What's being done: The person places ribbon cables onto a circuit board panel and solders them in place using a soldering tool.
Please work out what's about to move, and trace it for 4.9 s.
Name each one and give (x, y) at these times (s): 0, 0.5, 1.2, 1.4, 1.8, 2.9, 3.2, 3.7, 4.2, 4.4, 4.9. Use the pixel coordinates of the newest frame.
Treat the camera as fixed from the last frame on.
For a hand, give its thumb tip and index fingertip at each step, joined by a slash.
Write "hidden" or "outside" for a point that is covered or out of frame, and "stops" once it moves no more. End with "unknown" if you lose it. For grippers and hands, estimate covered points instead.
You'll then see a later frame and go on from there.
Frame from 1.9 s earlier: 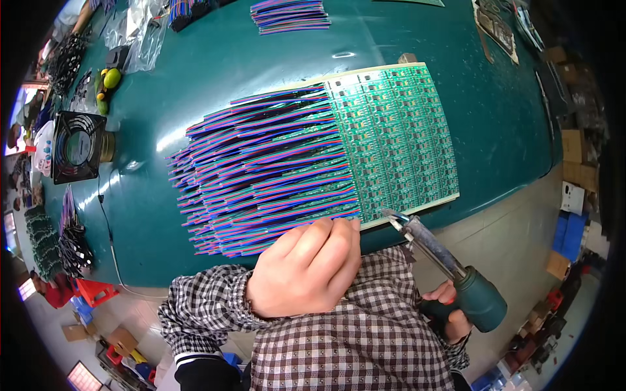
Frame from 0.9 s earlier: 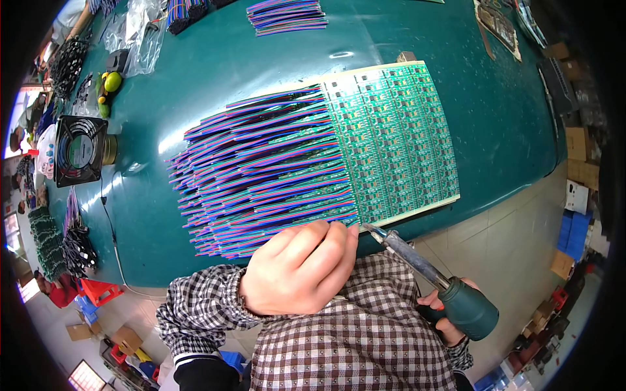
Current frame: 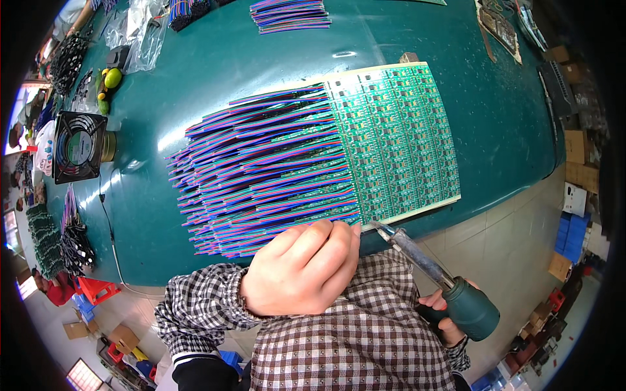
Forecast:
green soldering gun: (458, 292) (479, 280) (532, 159) (521, 137) (516, 133) (535, 136) (527, 138) (500, 168) (484, 183) (478, 180) (477, 182)
multicolored ribbon cable: hidden hidden hidden hidden (312, 49) (342, 85) hidden hidden hidden hidden hidden
left hand: (334, 250)/(353, 229) (333, 250)/(352, 230) (331, 260)/(352, 233) (317, 286)/(349, 249) (302, 52)/(297, 46) (316, 106)/(333, 77) (333, 124)/(350, 89) (332, 126)/(343, 89) stops
right hand: (431, 325)/(433, 296) (464, 318)/(452, 287) (541, 171)/(516, 151) (529, 148)/(507, 135) (525, 145)/(501, 133) (544, 159)/(509, 132) (534, 168)/(503, 131) (501, 205)/(477, 174) (464, 224)/(468, 185) (461, 220)/(466, 183) (456, 220)/(464, 184)

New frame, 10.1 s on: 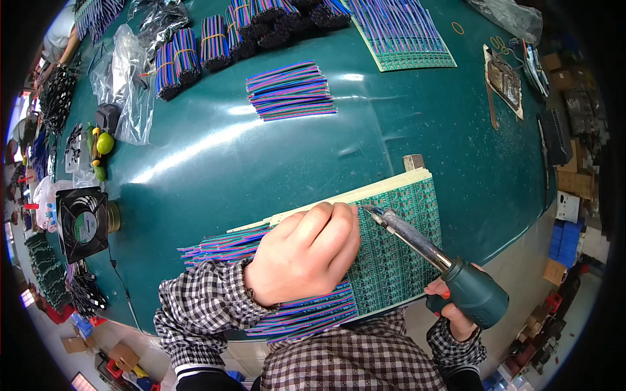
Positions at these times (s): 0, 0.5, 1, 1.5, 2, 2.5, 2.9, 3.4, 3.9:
green soldering gun: (460, 274) (463, 276) (460, 275) (461, 275) (458, 275) (465, 275) (481, 263) (505, 233) (503, 235)
multicolored ribbon cable: (355, 203) (355, 204) (355, 203) (355, 204) (355, 203) (354, 204) (353, 204) (309, 217) (309, 217)
left hand: (336, 234)/(353, 210) (336, 235)/(353, 210) (336, 234)/(353, 210) (334, 236)/(353, 210) (334, 236)/(354, 212) (333, 235)/(352, 212) (333, 235)/(352, 211) (308, 138)/(320, 124) (307, 145)/(300, 141)
right hand: (433, 315)/(448, 272) (439, 314)/(453, 269) (432, 317)/(448, 273) (433, 315)/(450, 273) (430, 318)/(448, 273) (437, 317)/(452, 273) (472, 302)/(463, 256) (506, 262)/(481, 232) (505, 261)/(482, 234)

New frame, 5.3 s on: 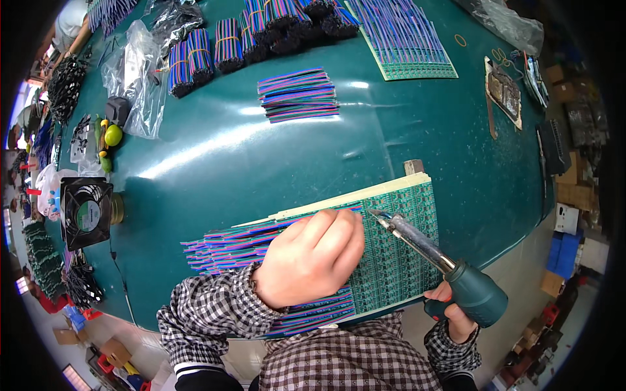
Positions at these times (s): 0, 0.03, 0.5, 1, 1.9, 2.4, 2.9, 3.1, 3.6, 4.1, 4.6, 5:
right hand: (440, 314)/(449, 273) (439, 314)/(448, 273) (432, 313)/(442, 279) (434, 316)/(445, 276) (440, 315)/(445, 275) (431, 315)/(440, 284) (434, 317)/(444, 280) (432, 320)/(447, 280) stops

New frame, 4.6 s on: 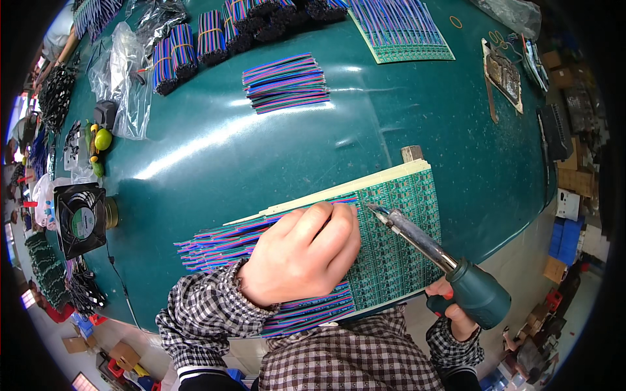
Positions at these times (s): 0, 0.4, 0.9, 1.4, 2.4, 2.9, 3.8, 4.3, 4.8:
green soldering gun: (464, 276) (461, 275) (457, 275) (467, 274) (508, 225) (506, 230) (498, 258) (473, 277) (460, 277)
multicolored ribbon cable: (355, 204) (355, 204) (355, 205) (356, 205) (310, 215) stops
multicolored ribbon cable: hidden hidden hidden hidden (314, 115) (301, 115) (354, 217) stops
small bunch of ribbon cables: hidden hidden hidden hidden (324, 117) (293, 123) stops
left hand: (336, 237)/(346, 214) (333, 236)/(352, 212) (332, 235)/(349, 213) (330, 233)/(349, 213) (299, 121)/(294, 112) (294, 117)/(300, 108) (336, 246)/(352, 222) stops
right hand: (434, 314)/(448, 271) (435, 317)/(450, 271) (433, 316)/(446, 274) (446, 315)/(451, 274) (512, 248)/(487, 228) (508, 259)/(481, 231) (492, 293)/(473, 259) (456, 315)/(457, 273) (435, 318)/(445, 278)

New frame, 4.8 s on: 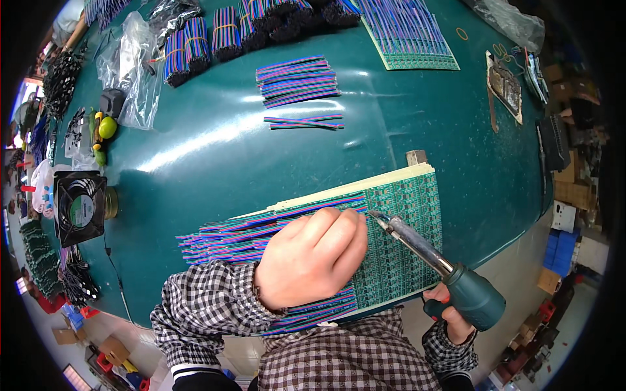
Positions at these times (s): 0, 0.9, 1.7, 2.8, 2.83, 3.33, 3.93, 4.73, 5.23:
green soldering gun: (459, 280) (461, 282) (465, 282) (459, 284) (460, 284) (462, 287) (459, 287) (504, 255) (503, 245)
multicolored ribbon cable: (364, 214) (365, 215) (365, 214) (366, 216) (365, 216) (365, 216) (366, 215) (322, 228) (322, 228)
small bunch of ribbon cables: (304, 122) (304, 122) (304, 122) (304, 122) (304, 122) (304, 122) (304, 122) (304, 122) (328, 125)
left hand: (343, 245)/(361, 218) (341, 244)/(360, 219) (344, 243)/(362, 219) (344, 239)/(358, 221) (344, 239)/(358, 221) (343, 240)/(358, 220) (342, 240)/(358, 221) (314, 286)/(347, 256) (315, 131)/(312, 124)
right hand: (434, 319)/(444, 281) (439, 319)/(449, 279) (440, 320)/(455, 276) (436, 322)/(449, 280) (435, 322)/(449, 279) (434, 327)/(451, 281) (432, 326)/(454, 279) (502, 286)/(483, 249) (506, 267)/(480, 245)

